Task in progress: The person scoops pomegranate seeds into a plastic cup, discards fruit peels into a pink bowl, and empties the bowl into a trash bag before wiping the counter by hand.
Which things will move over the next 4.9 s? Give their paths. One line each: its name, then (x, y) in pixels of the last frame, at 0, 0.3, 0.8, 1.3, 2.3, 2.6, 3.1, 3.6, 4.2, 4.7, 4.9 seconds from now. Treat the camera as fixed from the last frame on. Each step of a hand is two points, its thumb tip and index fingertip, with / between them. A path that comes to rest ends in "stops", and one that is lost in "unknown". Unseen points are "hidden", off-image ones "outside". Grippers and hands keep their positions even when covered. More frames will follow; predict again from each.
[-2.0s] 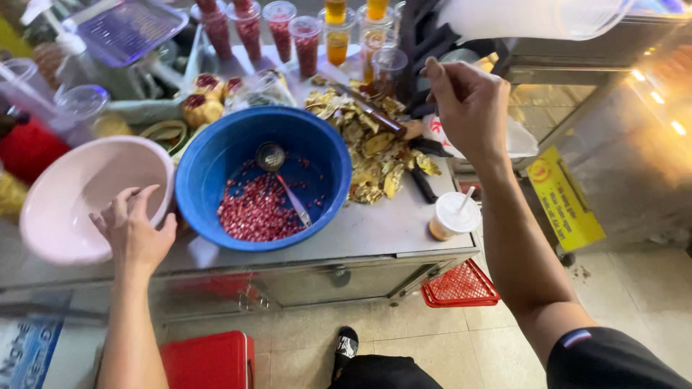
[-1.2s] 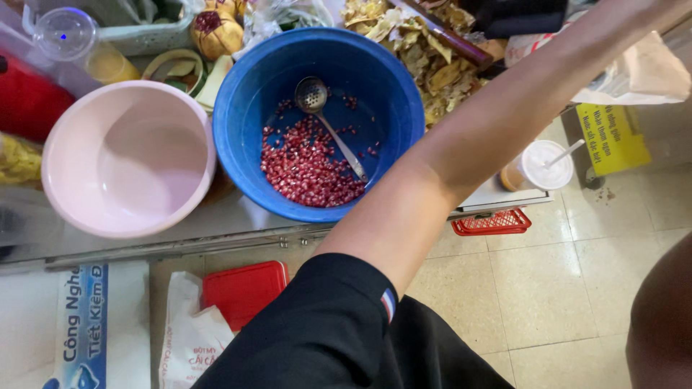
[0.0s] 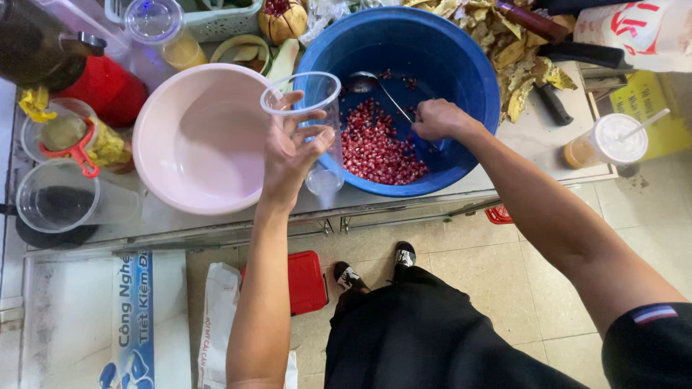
blue plastic basin: (397, 100) (397, 100) (397, 100) (404, 99) outside outside outside outside outside outside outside
perforated metal ladle: (389, 97) (385, 112) (411, 71) (435, 77) (512, 97) stops
clear plastic cup: (310, 130) (317, 138) (323, 134) (313, 122) (351, 115) (393, 103) stops
left hand: (329, 138)/(300, 95) (332, 134)/(310, 99) (336, 123)/(314, 95) (320, 110)/(295, 87) (382, 125)/(336, 100) (421, 120)/(370, 84) outside (270, 11)/outside (301, 10)/outside (288, 28)/(270, 6) (277, 33)/(258, 16)
right hand: (418, 128)/(422, 127) (397, 124)/(416, 133) (422, 87)/(424, 89) (488, 103)/(484, 94) (520, 50)/(539, 25) (518, 23)/(536, 0) outside outside outside outside (472, 138)/(485, 130)

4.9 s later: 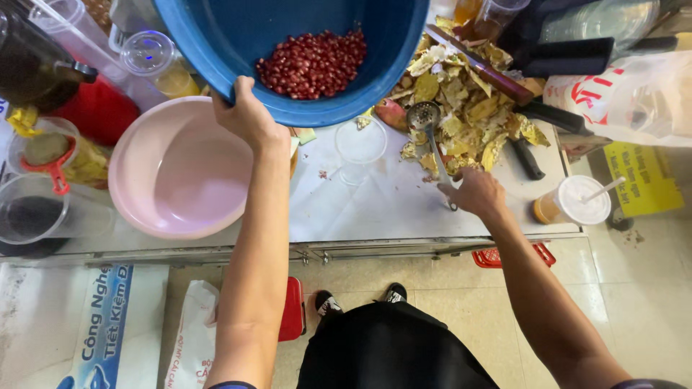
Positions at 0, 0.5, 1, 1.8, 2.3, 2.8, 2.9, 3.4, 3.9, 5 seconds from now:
blue plastic basin: (294, 49) (269, 60) (224, 86) (188, 129) (208, 116) (207, 117) (206, 116) (214, 109) (224, 115) (227, 112)
perforated metal ladle: (436, 153) (441, 126) (317, 75) (220, 142) (297, 119) (347, 172) (339, 189) (315, 131) (227, 154) (321, 122)
left hand: (246, 80)/(230, 63) (226, 87)/(212, 71) (184, 127)/(157, 104) (148, 173)/(109, 157) (168, 155)/(146, 139) (170, 148)/(149, 131) (172, 151)/(151, 132) (182, 149)/(164, 129) (172, 139)/(116, 107) (179, 139)/(161, 122)
right hand: (441, 186)/(455, 180) (480, 119)/(477, 118) (380, 67)/(373, 52) (316, 74)/(302, 83) (410, 48)/(393, 58) (419, 143)/(412, 133) (405, 172)/(396, 159) (391, 115)/(383, 97) (292, 108)/(284, 114) (429, 51)/(413, 61)

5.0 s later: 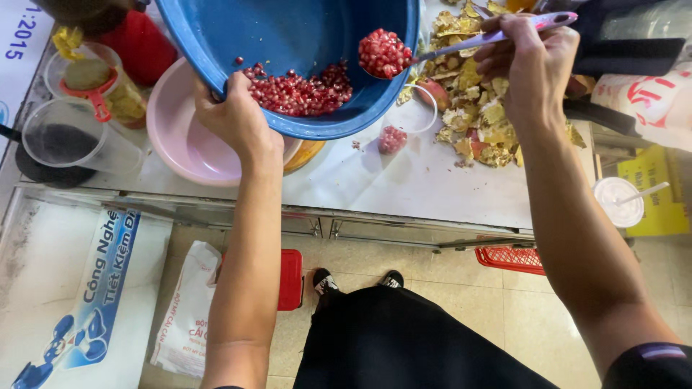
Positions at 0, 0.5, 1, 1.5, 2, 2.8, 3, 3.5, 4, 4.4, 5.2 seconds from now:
blue plastic basin: (292, 56) (283, 57) (270, 48) (296, 56) (287, 61) (291, 53) (289, 56) (293, 57) (315, 60) (311, 56) (287, 54)
perforated metal ladle: (449, 50) (450, 119) (443, 57) (338, 72) (335, 63) (490, 69) (491, 99) (480, 81) (351, 73) (321, 62) (492, 72)
left hand: (240, 77)/(227, 55) (238, 72)/(222, 45) (222, 85)/(201, 59) (234, 79)/(198, 47) (224, 84)/(193, 56) (237, 70)/(222, 48) (239, 69)/(224, 48) (245, 77)/(225, 52) (248, 77)/(208, 30) (243, 78)/(208, 39) (245, 78)/(231, 57)
right hand: (513, 19)/(491, 28) (468, 129)/(461, 120) (472, 84)/(467, 66) (349, 68)/(347, 65) (374, 30)/(356, 41) (556, 43)/(533, 49) (538, 77)/(522, 82) (499, 111)/(497, 96) (363, 77)/(360, 68) (365, 30)/(347, 40) (550, 48)/(528, 53)

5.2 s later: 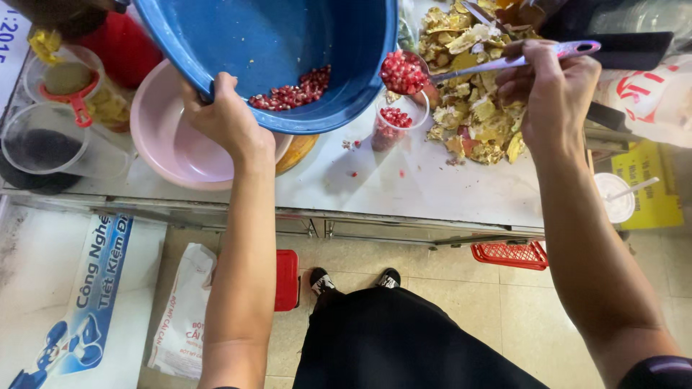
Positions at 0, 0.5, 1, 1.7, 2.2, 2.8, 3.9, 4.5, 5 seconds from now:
blue plastic basin: (270, 54) (273, 50) (307, 59) (286, 61) (258, 53) (294, 55) (280, 50) (274, 38) (358, 3)
perforated metal ladle: (478, 68) (478, 77) (347, 84) (388, 45) (469, 92) (407, 61) (416, 34) (494, 78) (444, 150)
left hand: (227, 80)/(213, 59) (234, 78)/(216, 53) (239, 76)/(206, 30) (209, 66)/(186, 46) (206, 67)/(188, 50) (232, 61)/(215, 42) (199, 47)/(195, 37) (215, 46)/(187, 20) (274, 24)/outside
right hand: (535, 43)/(514, 48) (488, 109)/(484, 94) (359, 87)/(354, 77) (455, 6)/(434, 19) (507, 92)/(493, 88) (426, 91)/(421, 73) outside/(470, 13) (497, 133)/(498, 116) (471, 145)/(450, 130)

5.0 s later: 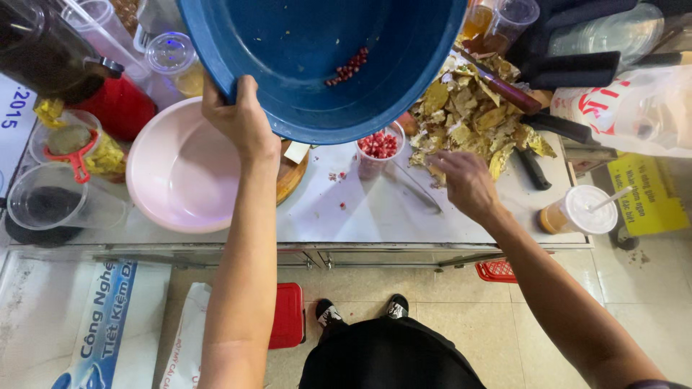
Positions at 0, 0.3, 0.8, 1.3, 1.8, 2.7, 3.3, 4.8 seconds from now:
blue plastic basin: (321, 56) (367, 51) (387, 55) (357, 74) (296, 60) outside outside hidden
left hand: (247, 80)/(235, 56) (276, 81)/(262, 47) (302, 105)/(288, 59) (288, 101)/(274, 61) (248, 103)/(226, 78) outside outside (320, 371)/(325, 356)
right hand: (447, 169)/(426, 157) (404, 60)/(400, 40) (339, 77)/(346, 68) (358, 126)/(360, 121) (410, 107)/(409, 97) (194, 347)/(206, 344) (15, 383)/(26, 375) (451, 355)/(444, 347)

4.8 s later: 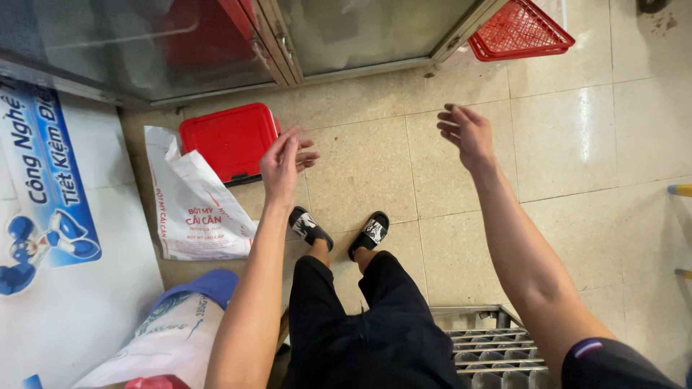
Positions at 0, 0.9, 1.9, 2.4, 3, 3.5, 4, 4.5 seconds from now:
left hand: (292, 138)/(298, 126) (311, 126)/(323, 127) (343, 96)/(350, 96) (360, 106)/(363, 105) (352, 102)/(355, 100) (338, 74)/(345, 73) outside outside
right hand: (455, 109)/(446, 106) (340, 139)/(339, 135) (368, 103)/(366, 101) (384, 63)/(385, 61) (386, 68)/(385, 72) (357, 94)/(350, 94) outside outside

